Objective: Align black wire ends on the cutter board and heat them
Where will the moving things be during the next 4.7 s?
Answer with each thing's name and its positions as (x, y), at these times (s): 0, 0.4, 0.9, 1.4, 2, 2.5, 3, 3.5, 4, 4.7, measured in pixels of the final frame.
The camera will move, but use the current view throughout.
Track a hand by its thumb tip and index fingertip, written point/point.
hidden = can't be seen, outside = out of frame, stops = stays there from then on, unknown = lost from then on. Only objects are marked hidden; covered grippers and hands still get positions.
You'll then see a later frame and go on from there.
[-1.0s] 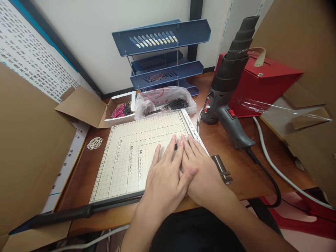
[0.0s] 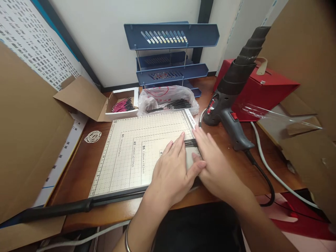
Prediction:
left hand: (205, 161)/(187, 138) (206, 162)/(187, 139) (205, 163)/(187, 140) (196, 158)/(187, 141) (196, 158)/(188, 139) (196, 158)/(187, 139) (196, 158)/(188, 140) (206, 161)/(191, 141) (208, 162)/(192, 139) (206, 164)/(194, 142)
right hand: (194, 151)/(190, 133) (191, 138)/(188, 140) (190, 140)/(189, 143) (199, 149)/(192, 142) (198, 145)/(192, 141) (197, 139)/(194, 137) (198, 139)/(194, 139) (198, 139)/(193, 139) (199, 138)/(193, 136) (201, 146)/(194, 140)

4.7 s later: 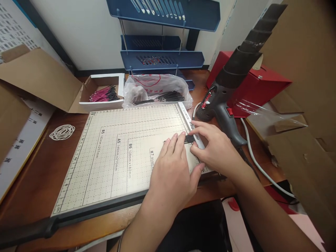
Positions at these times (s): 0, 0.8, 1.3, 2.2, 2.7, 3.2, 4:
left hand: (201, 163)/(188, 139) (203, 164)/(186, 137) (201, 162)/(187, 136) (201, 162)/(186, 137) (198, 164)/(185, 136) (180, 167)/(171, 141) (160, 154)/(154, 150)
right hand: (195, 143)/(188, 136) (193, 132)/(186, 126) (191, 132)/(189, 116) (203, 129)/(199, 118) (220, 124)/(225, 107) (225, 124)/(225, 107) (246, 79)/(209, 75)

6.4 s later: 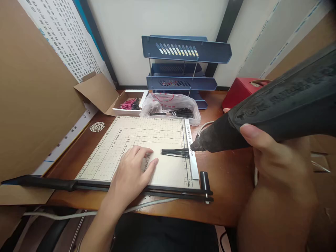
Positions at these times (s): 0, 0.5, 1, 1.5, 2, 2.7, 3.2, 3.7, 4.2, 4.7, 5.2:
black heat gun: (291, 104) (287, 103) (285, 102) (287, 101) (278, 100) (267, 103) (263, 104) (265, 104) (266, 104) (273, 100) (268, 101)
bundle of short black wires: (175, 153) (175, 153) (175, 153) (175, 153) (175, 153) (175, 153) (175, 153) (175, 153) (175, 153) (176, 153) (168, 151)
left hand: (155, 159)/(152, 156) (155, 159)/(152, 156) (155, 159)/(152, 156) (154, 153)/(148, 159) (154, 152)/(145, 162) (154, 151)/(145, 162) (154, 152)/(145, 162) (154, 151)/(145, 162) (153, 151)/(145, 161) (180, 172)/(179, 151) (157, 157)/(157, 153)
right hand: (236, 125)/(249, 103) (237, 121)/(252, 99) (230, 122)/(244, 107) (231, 121)/(238, 111) (233, 118)/(244, 97) (227, 121)/(237, 101) (225, 121)/(234, 103) (228, 123)/(240, 101) (230, 121)/(250, 95) (240, 115)/(246, 97) (229, 122)/(239, 96)

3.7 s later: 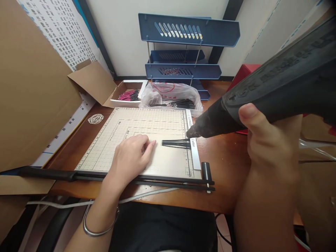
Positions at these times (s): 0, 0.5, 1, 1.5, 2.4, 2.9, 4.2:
black heat gun: (284, 81) (286, 80) (294, 77) (289, 76) (273, 79) (273, 80) (273, 85)
bundle of short black wires: (175, 143) (175, 143) (177, 144) (168, 142) stops
left hand: (154, 142)/(145, 153) (153, 142)/(145, 152) (181, 163)/(180, 142) (157, 148)/(157, 144) (156, 140)/(139, 154) (157, 142)/(140, 154) (154, 140)/(139, 153)
right hand: (236, 107)/(251, 81) (239, 105)/(265, 72) (250, 97)/(259, 76) (239, 104)/(252, 74) (232, 105)/(240, 82) (230, 105)/(245, 74) (227, 106)/(250, 75)

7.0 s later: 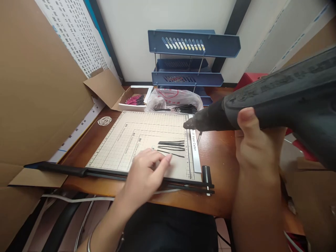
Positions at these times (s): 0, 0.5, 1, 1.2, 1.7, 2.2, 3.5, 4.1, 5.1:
black heat gun: hidden (225, 116) (231, 114) (238, 106) (233, 108) (235, 113) (235, 106) stops
bundle of short black wires: (171, 147) (171, 147) (171, 147) (171, 147) (171, 147) (171, 147) (168, 144) (166, 140) (164, 139)

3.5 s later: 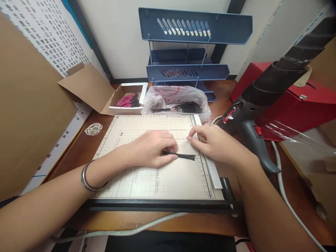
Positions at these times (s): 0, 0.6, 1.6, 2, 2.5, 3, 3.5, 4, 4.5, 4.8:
bundle of short black wires: (177, 155) (173, 149) (170, 148) (171, 145) (171, 144) (169, 145) (171, 148) (164, 128) (165, 108) hidden
left hand: (175, 156)/(173, 155) (164, 149)/(164, 152) (170, 150)/(167, 148) (169, 145)/(168, 147) (169, 144)/(169, 144) (164, 148)/(162, 148) (158, 143)/(158, 149) (152, 128)/(154, 133) (159, 109)/(159, 111) (165, 108)/(165, 108)
right hand: (189, 138)/(190, 141) (186, 148)/(182, 152) (186, 147)/(184, 147) (188, 147)/(185, 145) (189, 146)/(186, 149) (188, 141)/(188, 143) (186, 139)/(187, 141) (187, 135)/(188, 139) stops

